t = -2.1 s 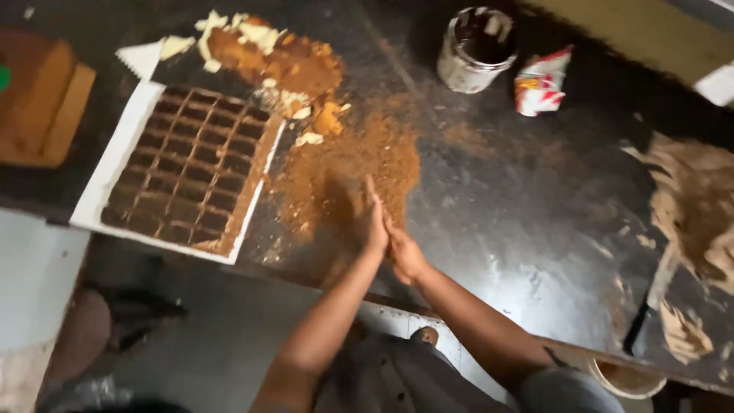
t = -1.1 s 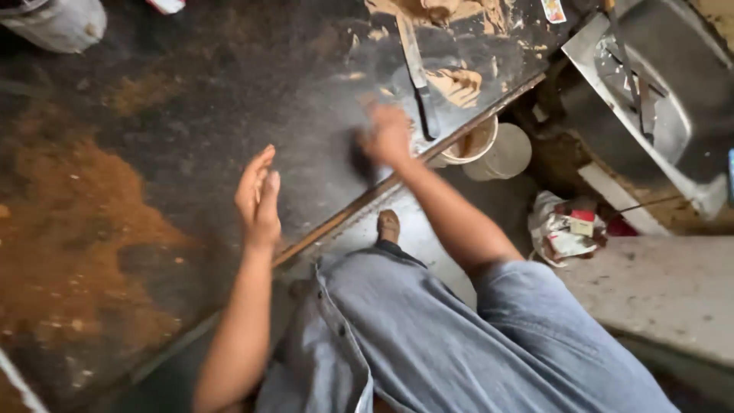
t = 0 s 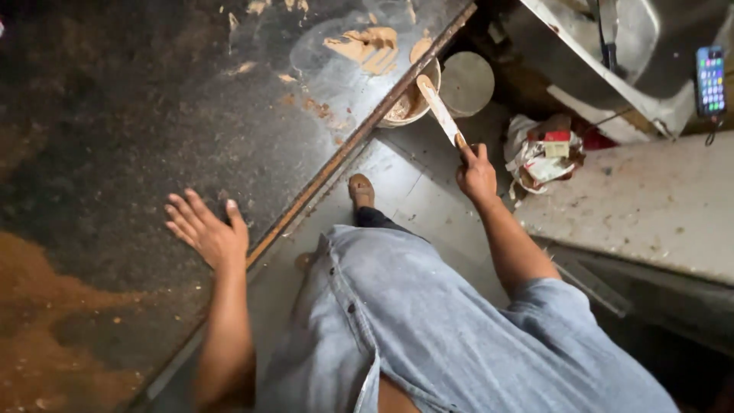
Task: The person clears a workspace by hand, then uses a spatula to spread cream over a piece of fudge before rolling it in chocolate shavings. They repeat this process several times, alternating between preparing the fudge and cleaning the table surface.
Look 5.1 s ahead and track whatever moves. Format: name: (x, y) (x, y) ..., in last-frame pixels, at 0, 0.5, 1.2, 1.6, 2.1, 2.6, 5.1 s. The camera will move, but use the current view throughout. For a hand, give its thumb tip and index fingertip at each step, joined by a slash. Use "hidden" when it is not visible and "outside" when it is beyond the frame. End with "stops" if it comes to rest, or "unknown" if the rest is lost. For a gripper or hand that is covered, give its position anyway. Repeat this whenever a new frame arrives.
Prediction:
metal icing spatula with black handle: (450, 126) (472, 40) (382, 119) (380, 85) (355, 60) outside (82, 197)
left hand: (234, 201)/(190, 190) (326, 140)/(298, 109) (280, 160)/(241, 144) (132, 287)/(94, 286) (120, 277)/(72, 274) (160, 183)/(111, 183) (73, 321)/(62, 318)
right hand: (464, 164)/(459, 139) (480, 51)/(475, 76) (385, 149)/(385, 138) (354, 113)/(364, 108) (322, 79)/(331, 82) outside (30, 83)/(36, 84)

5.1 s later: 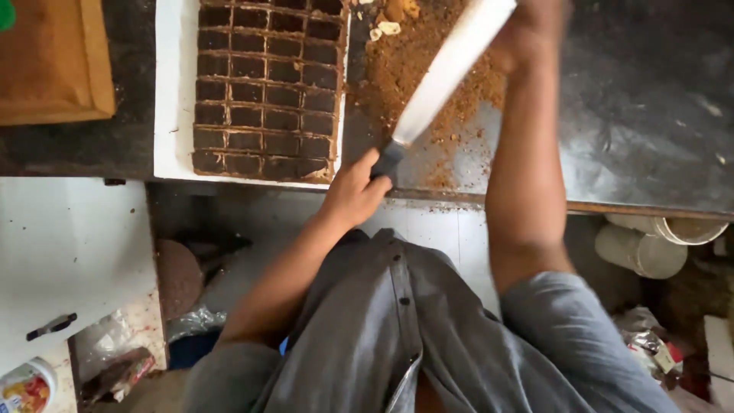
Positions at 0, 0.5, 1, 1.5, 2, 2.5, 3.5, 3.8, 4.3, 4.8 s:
metal icing spatula with black handle: (434, 94) (435, 94) (423, 129) (473, 42) (519, 63) (453, 92) (406, 124) (441, 77) outside outside
left hand: (384, 171)/(378, 160) (401, 165)/(396, 156) (385, 195)/(384, 171) (446, 100)/(432, 105) (468, 109)/(452, 113) (419, 112)/(416, 137) (373, 151)/(370, 162) (433, 133)/(425, 137) (633, 113)/(638, 77) (630, 118)/(628, 80)
right hand: (513, 9)/(509, 11) (416, 115)/(418, 122) (611, 19)/(604, 21) (465, 102)/(457, 80) (515, 79)/(491, 64) (453, 99)/(445, 87) outside/(608, 9) (480, 91)/(497, 66) outside outside

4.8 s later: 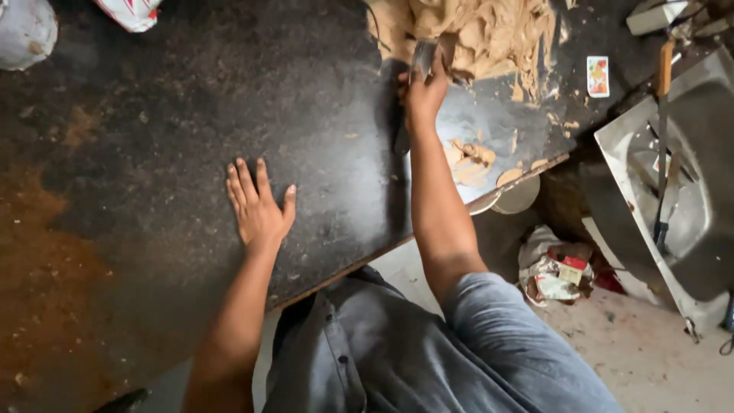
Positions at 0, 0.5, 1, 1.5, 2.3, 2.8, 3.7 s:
metal icing spatula with black handle: (417, 75) (422, 53) (452, 173) (376, 201) (378, 184) (448, 187) (402, 208)
left hand: (293, 189)/(258, 160) (292, 181)/(260, 156) (291, 171)/(263, 149) (287, 176)/(265, 156) (293, 175)/(267, 153) (287, 172)/(264, 152) (268, 194)/(241, 177)
right hand: (416, 68)/(436, 48) (420, 37)/(431, 6) (457, 214)/(454, 182) (379, 210)/(375, 200) (385, 205)/(390, 189) (473, 206)/(470, 195) (413, 223)/(404, 207)

